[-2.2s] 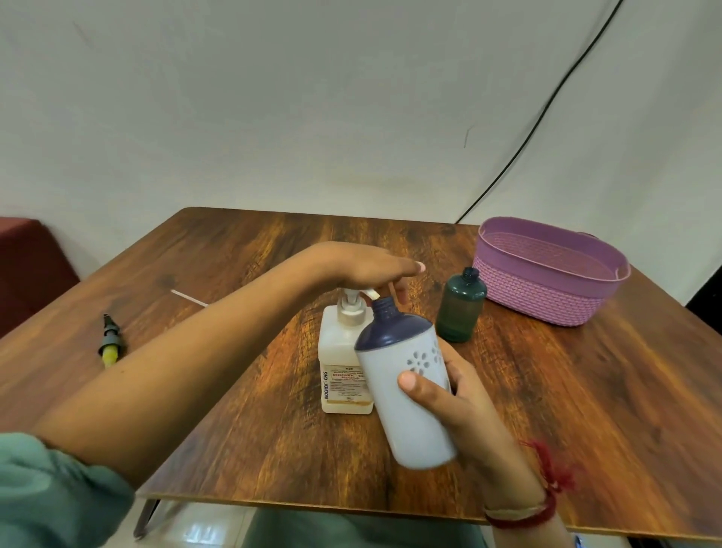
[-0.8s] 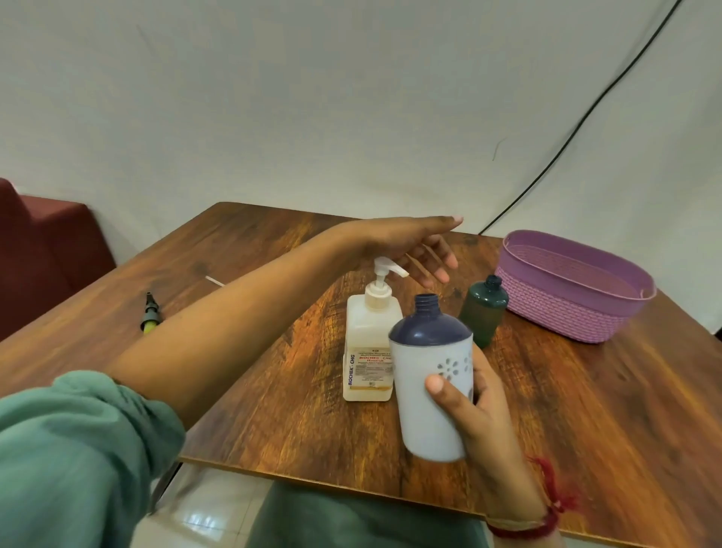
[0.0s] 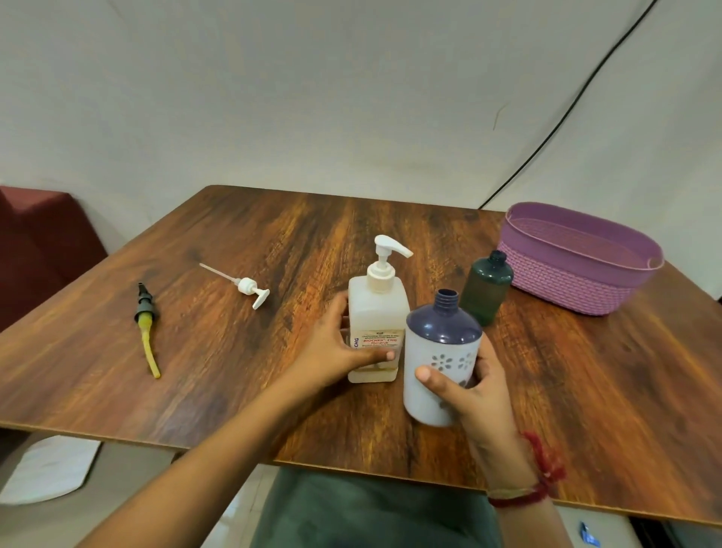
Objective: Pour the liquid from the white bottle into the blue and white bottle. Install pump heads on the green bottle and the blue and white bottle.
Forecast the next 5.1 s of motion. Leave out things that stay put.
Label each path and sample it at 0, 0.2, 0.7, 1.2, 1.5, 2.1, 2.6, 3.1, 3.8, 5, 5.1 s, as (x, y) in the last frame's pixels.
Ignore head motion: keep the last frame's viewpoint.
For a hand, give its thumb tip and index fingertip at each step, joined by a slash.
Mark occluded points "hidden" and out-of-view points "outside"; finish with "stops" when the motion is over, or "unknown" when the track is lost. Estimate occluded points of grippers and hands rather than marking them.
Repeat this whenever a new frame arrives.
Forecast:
white square pump bottle: (377, 322) (375, 307) (375, 273) (381, 266) stops
blue and white bottle: (440, 359) (440, 355) (416, 320) (403, 325) (398, 327) (388, 329) (388, 329) (384, 327) (353, 328) (360, 341) (361, 341)
dark green pump head with yellow tube: (146, 308) (146, 308) (146, 308) (146, 308) (146, 308) (146, 308) (146, 308) (146, 308) (138, 292) (313, 168) (318, 165)
left hand: (394, 354)/(369, 290) (391, 338)/(366, 276) (384, 302)/(366, 251) (386, 294)/(373, 253) (386, 299)/(372, 261) (344, 325)/(337, 300) (241, 312)/(225, 292) (219, 304)/(211, 295) (198, 303)/(163, 292) (330, 173)/(322, 164) (333, 170)/(325, 163)
right hand: (418, 382)/(440, 322) (417, 373)/(441, 315) (388, 332)/(428, 285) (378, 341)/(416, 292) (370, 348)/(411, 287) (375, 349)/(418, 283) (385, 331)/(425, 286) (362, 345)/(393, 297) (330, 346)/(361, 295) (336, 363)/(365, 309) (336, 364)/(365, 310)

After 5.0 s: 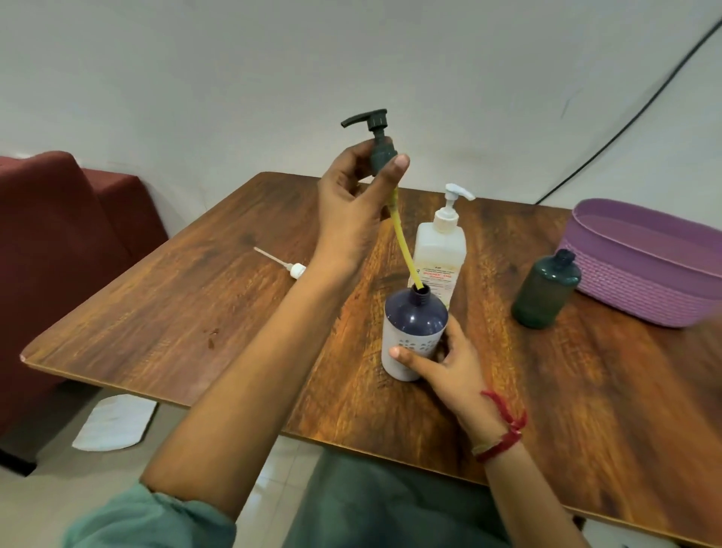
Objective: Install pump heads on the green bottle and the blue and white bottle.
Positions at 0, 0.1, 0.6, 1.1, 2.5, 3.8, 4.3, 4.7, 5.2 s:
green bottle: (546, 289) (546, 289) (546, 289) (548, 284) (485, 323) stops
dark green pump head with yellow tube: (382, 155) (388, 152) (409, 165) (444, 165) (489, 191) (502, 274) (502, 279) stops
left hand: (401, 160)/(392, 151) (404, 157)/(396, 149) (429, 168)/(421, 162) (465, 171)/(449, 157) (509, 205)/(493, 179) (502, 294)/(517, 275) (519, 276)/(508, 238) (490, 294)/(508, 282) (488, 298)/(514, 271)
right hand: (390, 353)/(419, 301) (389, 354)/(420, 302) (403, 362)/(427, 308) (511, 278)/(581, 259) (454, 327)/(491, 293) stops

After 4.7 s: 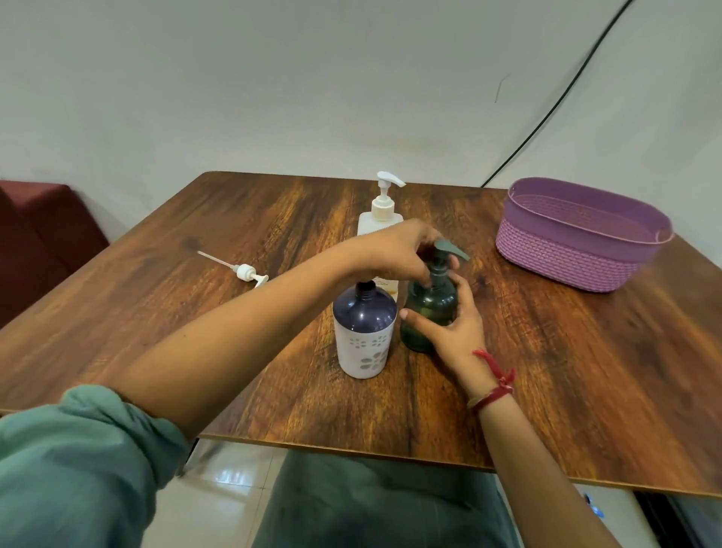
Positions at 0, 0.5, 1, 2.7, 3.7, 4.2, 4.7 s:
left hand: (428, 279)/(445, 265) (427, 283)/(450, 254) (430, 284)/(455, 240) (479, 331)/(434, 265) (457, 326)/(424, 287) (451, 326)/(420, 285) (412, 368)/(410, 340)
right hand: (402, 314)/(436, 273) (402, 315)/(435, 273) (402, 314)/(434, 274) (430, 332)/(445, 276) (428, 277)/(435, 261) unknown

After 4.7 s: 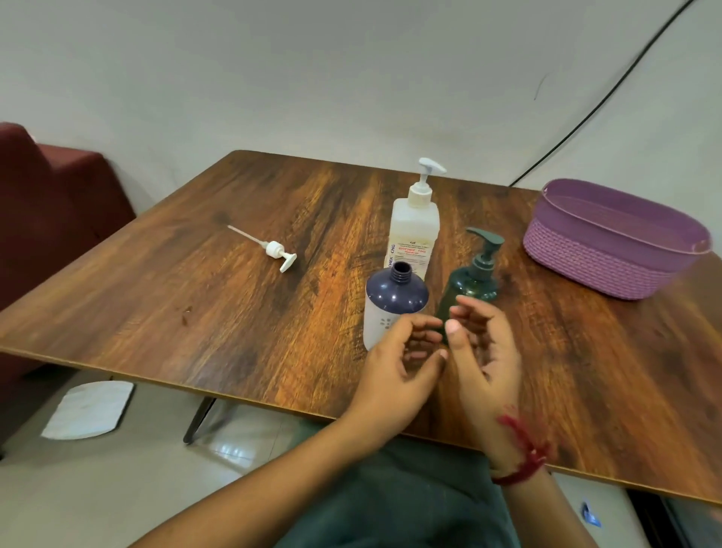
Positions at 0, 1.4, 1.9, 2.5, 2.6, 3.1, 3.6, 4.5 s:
white pump head with tube: (274, 250) (299, 229) (340, 137) (348, 143) (354, 158) (379, 226) (388, 258) (388, 257)
left hand: (442, 351)/(442, 324) (293, 233)/(291, 227) (346, 141)/(356, 144) (353, 148)/(364, 143) (358, 165)/(371, 159) (379, 243)/(383, 224) (387, 270)/(395, 257) (411, 268)/(386, 244)
right hand: (447, 321)/(456, 297) (356, 324)/(396, 267) (362, 320)/(400, 270) stops

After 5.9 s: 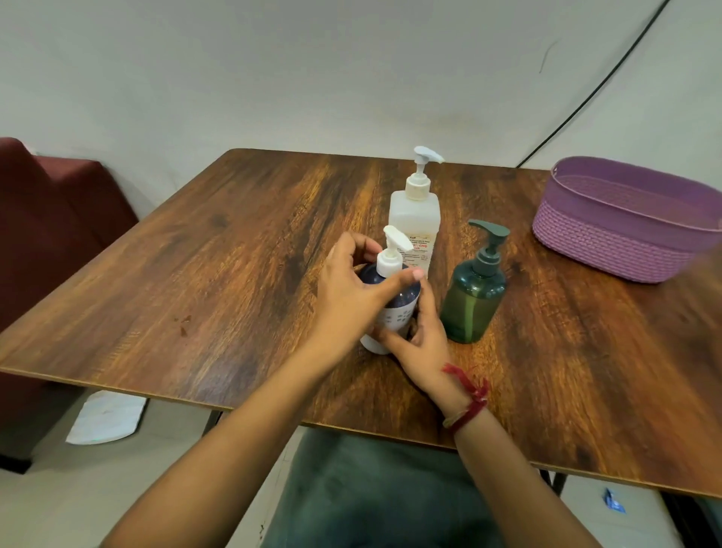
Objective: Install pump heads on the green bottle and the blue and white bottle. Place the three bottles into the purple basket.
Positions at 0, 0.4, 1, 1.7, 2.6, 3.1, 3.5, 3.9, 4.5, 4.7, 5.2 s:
purple basket: (626, 219) (626, 219) (626, 219) (626, 219) (626, 219) (626, 219) (626, 219) (636, 218) (603, 249) (584, 245) (560, 254)
left hand: (420, 270)/(381, 248) (428, 275)/(400, 250) (421, 272)/(422, 282) (418, 256)/(406, 273) (383, 278)/(337, 225) (593, 314)/(572, 276) (628, 265)/(615, 224) (631, 267)/(617, 225) (659, 302)/(650, 245) (649, 305)/(640, 244) (506, 175)/(497, 125)
right hand: (368, 323)/(406, 263) (366, 324)/(403, 265) (354, 316)/(382, 274) (350, 317)/(388, 260) (395, 322)/(414, 279) (572, 295)/(572, 270) (637, 222)/(672, 192) (643, 217)/(643, 227) (615, 273)/(610, 279) (600, 275)/(600, 284) (521, 188)/(524, 171)

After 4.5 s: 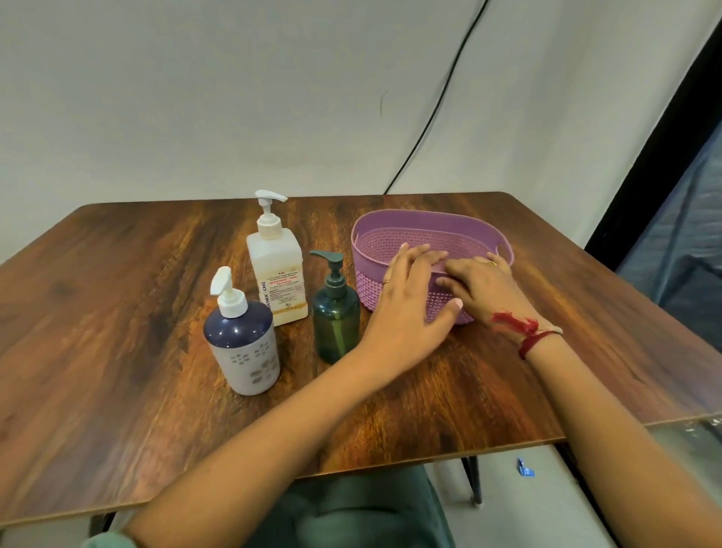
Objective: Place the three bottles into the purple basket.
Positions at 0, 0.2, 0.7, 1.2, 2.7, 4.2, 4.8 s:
white square pump bottle: (278, 273) (278, 273) (278, 273) (261, 268) (408, 245) (313, 246) (313, 246)
blue and white bottle: (244, 347) (244, 347) (244, 347) (244, 347) (244, 347) (239, 355) (244, 187)
white pump head with tube: (231, 302) (231, 302) (231, 302) (231, 302) (231, 302) (236, 308) (236, 117)
purple basket: (431, 258) (414, 257) (385, 269) stops
left hand: (459, 296)/(446, 251) (446, 301)/(433, 252) (308, 211)/(294, 169) (232, 191)/(239, 186) (326, 270)/(321, 261) (257, 383)/(236, 317) (262, 217)/(244, 168)
right hand: (442, 276)/(442, 282) (431, 280)/(435, 288) (348, 217)/(352, 202) (264, 274)/(259, 239) (405, 256)/(412, 211) (238, 364)/(252, 302) (193, 178)/(228, 134)

